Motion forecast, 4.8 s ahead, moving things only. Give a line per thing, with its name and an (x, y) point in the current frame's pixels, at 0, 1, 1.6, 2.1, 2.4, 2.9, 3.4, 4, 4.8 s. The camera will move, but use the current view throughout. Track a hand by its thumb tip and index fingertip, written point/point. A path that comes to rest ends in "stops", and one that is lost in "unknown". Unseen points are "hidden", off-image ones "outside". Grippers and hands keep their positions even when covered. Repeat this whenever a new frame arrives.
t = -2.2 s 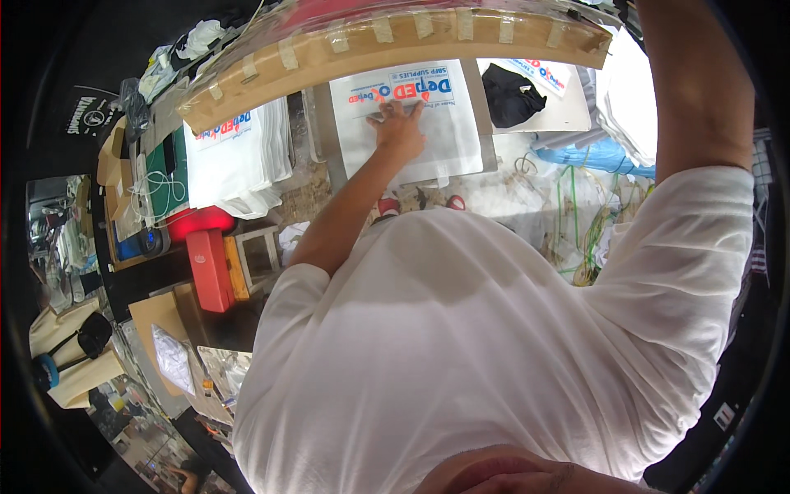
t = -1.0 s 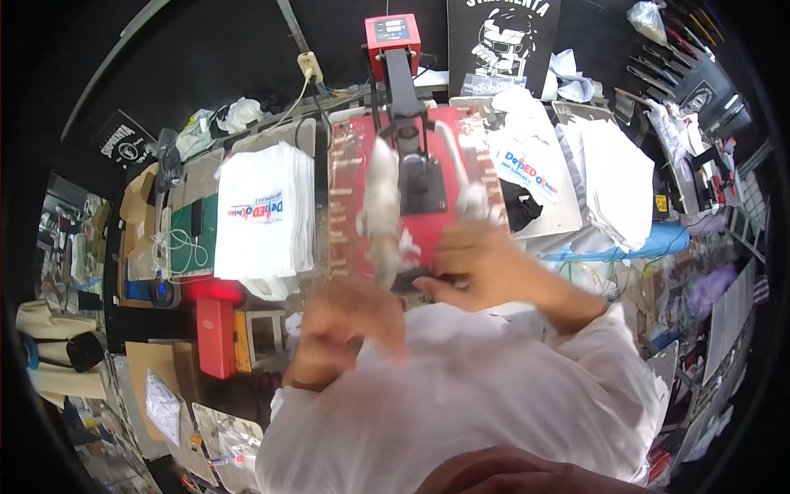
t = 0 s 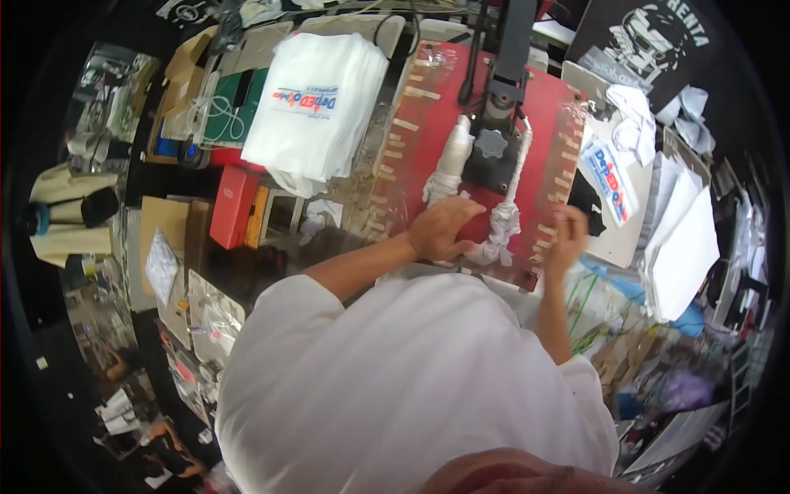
black cloth: (585, 205) (571, 262) (495, 231) (480, 238) (490, 245) (484, 244) (496, 235) (472, 236) (454, 220)
red heat press lid with handle: (481, 154) (490, 178) (492, 168) (492, 168) (492, 168) (492, 168) (492, 168) (492, 168) (484, 159)
left hand: (480, 246)/(481, 204) (497, 249)/(505, 243) (499, 250)/(508, 211) (493, 234)/(495, 203) (475, 262)/(513, 218) (468, 252)/(514, 223) (493, 238)/(518, 217) (483, 232)/(499, 212) (494, 122)/(463, 104)
right hand: (550, 216)/(552, 210) (592, 280)/(587, 255) (521, 273)/(559, 252) (470, 251)/(505, 222) (487, 247)/(521, 233) (497, 240)/(506, 228) (493, 255)/(511, 228) (453, 263)/(482, 223) (444, 245)/(455, 213)

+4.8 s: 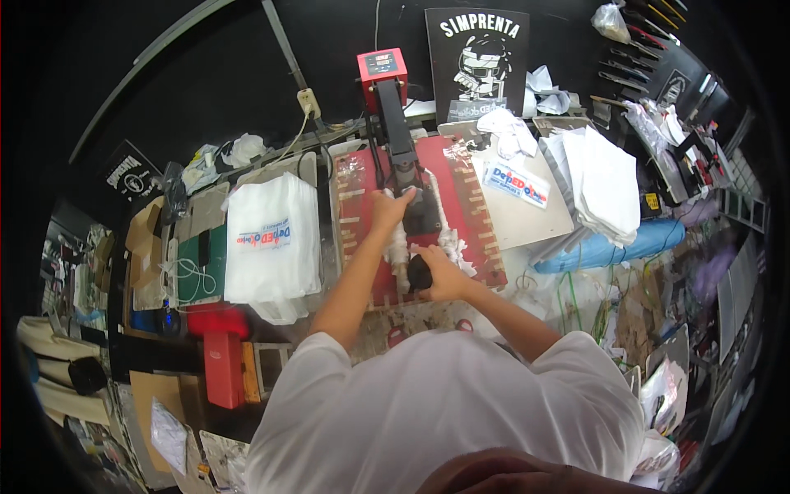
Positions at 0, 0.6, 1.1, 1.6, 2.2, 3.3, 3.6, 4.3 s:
black cloth: (420, 273) (419, 273) (423, 270) (456, 336) (440, 329) (408, 252) (402, 237) (391, 231)
red heat press lid with handle: (416, 216) (418, 215) (417, 220) (406, 181) stops
left hand: (410, 190)/(383, 191) (412, 192)/(402, 197) (414, 184)/(396, 185) (388, 339)/(403, 331) (426, 320)/(425, 293) (421, 313)/(413, 294) (427, 312)/(418, 291) (427, 309)/(418, 288)
right hand: (422, 291)/(416, 261) (416, 290)/(417, 263) (417, 286)/(424, 255) (475, 351)/(438, 325) (430, 328)/(432, 322) (392, 249)/(388, 233) (397, 244)/(392, 228) (381, 231)/(379, 220)

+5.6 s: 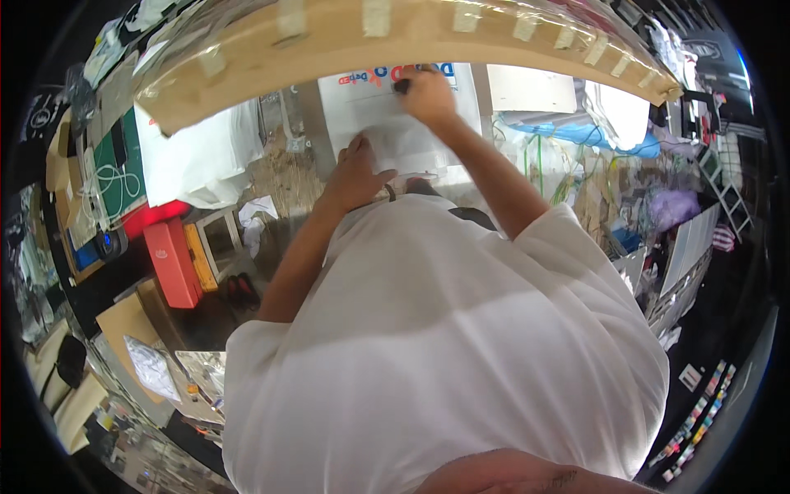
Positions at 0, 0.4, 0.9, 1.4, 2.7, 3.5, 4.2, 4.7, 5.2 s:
black cloth: (405, 84) (390, 87) hidden hidden (358, 74) (442, 53) (358, 74) (391, 50) (513, 73)
clear logo transfer film: (395, 79) (395, 79) (395, 79) (395, 79) (395, 79) (395, 79) (390, 80) (402, 78) (488, 64)
left hand: (394, 175)/(371, 139) (389, 160)/(363, 122) (385, 159)/(361, 122) (380, 156)/(360, 121) (372, 160)/(352, 126) (359, 131)/(341, 110) (347, 118)/(341, 96) (362, 128)/(347, 108) (354, 153)/(335, 130)
right hand: (405, 86)/(402, 75) (391, 91)/(387, 81) (386, 60)/(390, 41) (411, 49)/(417, 35) (365, 79)/(362, 66) (437, 60)/(436, 42) (358, 102)/(343, 75) (387, 60)/(381, 43) (512, 64)/(521, 57)

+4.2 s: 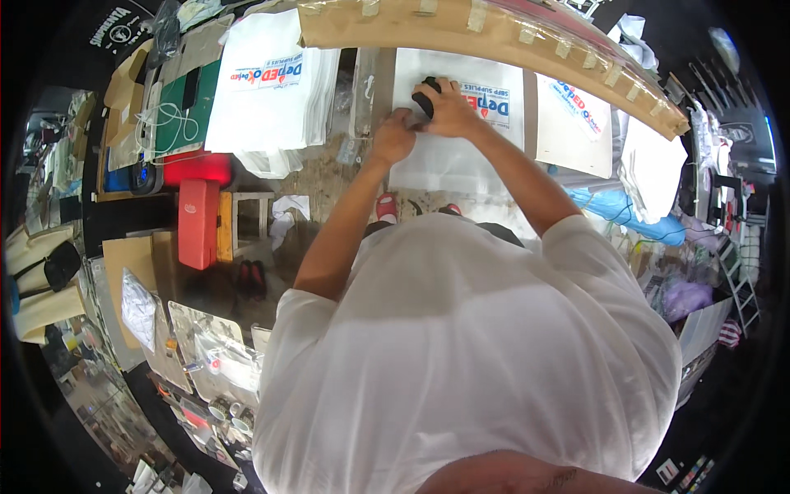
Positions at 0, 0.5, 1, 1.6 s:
black cloth: (427, 95) (460, 81) (560, 129) (576, 170)
clear logo transfer film: (457, 101) (465, 102) (538, 112) (559, 202)
left hand: (408, 131)/(408, 111) (420, 143)/(411, 123) (407, 164)/(395, 138) (394, 166)/(378, 168)
right hand: (421, 120)/(414, 92) (454, 89)/(453, 73) (560, 119)/(569, 115) (573, 159)/(587, 153)

